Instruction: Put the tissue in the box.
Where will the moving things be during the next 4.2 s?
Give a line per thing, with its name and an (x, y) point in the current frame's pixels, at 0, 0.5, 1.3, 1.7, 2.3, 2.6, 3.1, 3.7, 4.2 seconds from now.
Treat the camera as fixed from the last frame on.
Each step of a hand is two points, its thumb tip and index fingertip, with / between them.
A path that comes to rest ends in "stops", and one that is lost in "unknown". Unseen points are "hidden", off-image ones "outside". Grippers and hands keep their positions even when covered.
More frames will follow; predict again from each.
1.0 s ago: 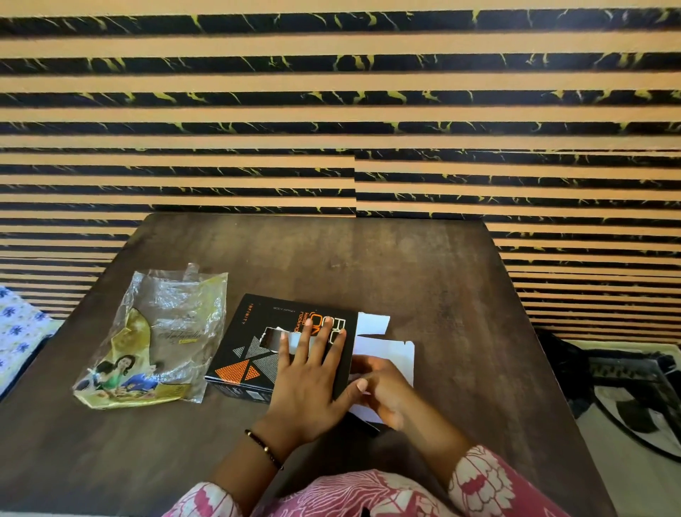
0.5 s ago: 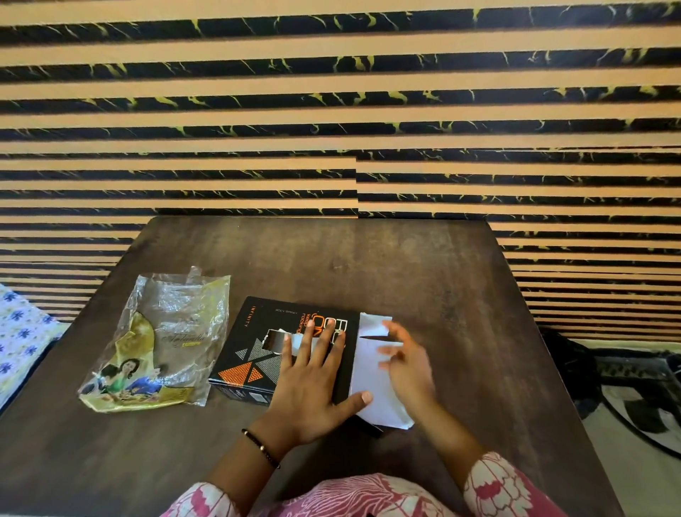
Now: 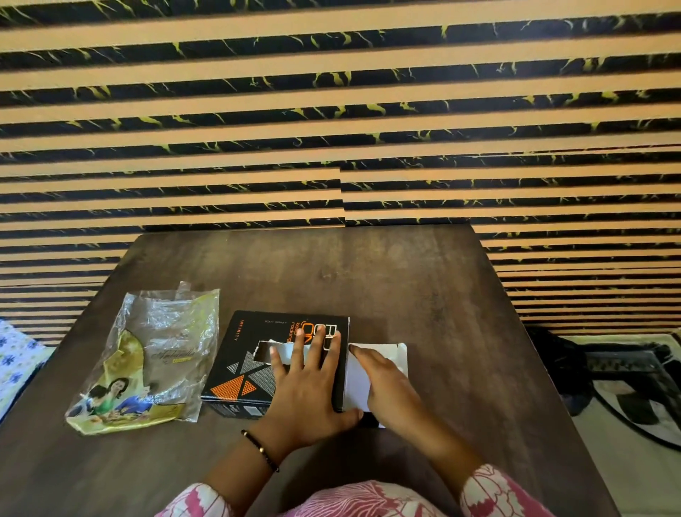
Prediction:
black cardboard box with orange triangles: (279, 360) (280, 358) (277, 364) (277, 365) (275, 365) (273, 363) (286, 339) (283, 245) (285, 231)
left hand: (365, 407)/(335, 331) (374, 385)/(371, 329) (366, 355)/(350, 314) (354, 344)/(343, 310) (351, 339)/(347, 310) (313, 342)/(312, 306) (268, 344)/(266, 317) (271, 237)/(271, 224) (277, 225)/(274, 209)
right hand: (361, 386)/(348, 343) (377, 395)/(367, 364) (381, 370)/(385, 344) (352, 371)/(350, 345) (331, 389)/(337, 350) (327, 367)/(346, 329) (295, 338)/(312, 313) (289, 237)/(302, 216) (290, 222)/(303, 204)

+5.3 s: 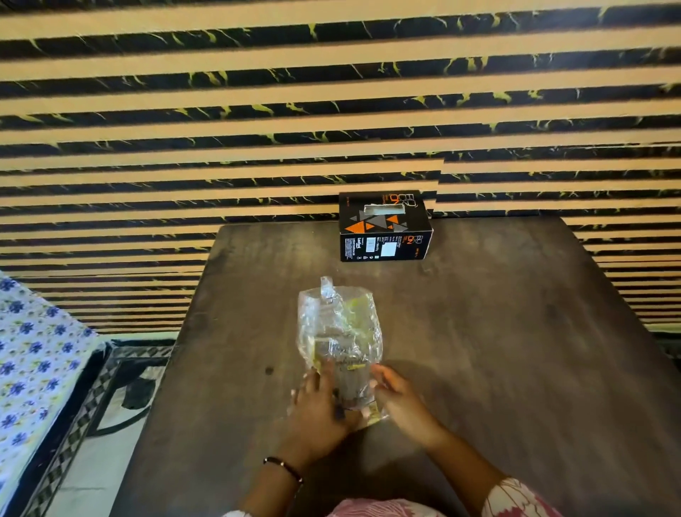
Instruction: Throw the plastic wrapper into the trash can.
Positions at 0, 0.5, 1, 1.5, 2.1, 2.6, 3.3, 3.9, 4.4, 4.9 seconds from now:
clear plastic wrapper with yellow print: (340, 346) (373, 366) (435, 379) (637, 462) outside outside outside outside (662, 347) (568, 362)
left hand: (367, 408)/(327, 356) (351, 400)/(364, 388) (424, 413)/(439, 415) outside/(655, 489) outside outside outside outside (672, 363)/(644, 355) (603, 380)/(581, 361)
right hand: (372, 391)/(369, 370) (358, 403)/(388, 350) (433, 413)/(440, 378) outside outside outside outside outside outside (601, 382)/(579, 368)

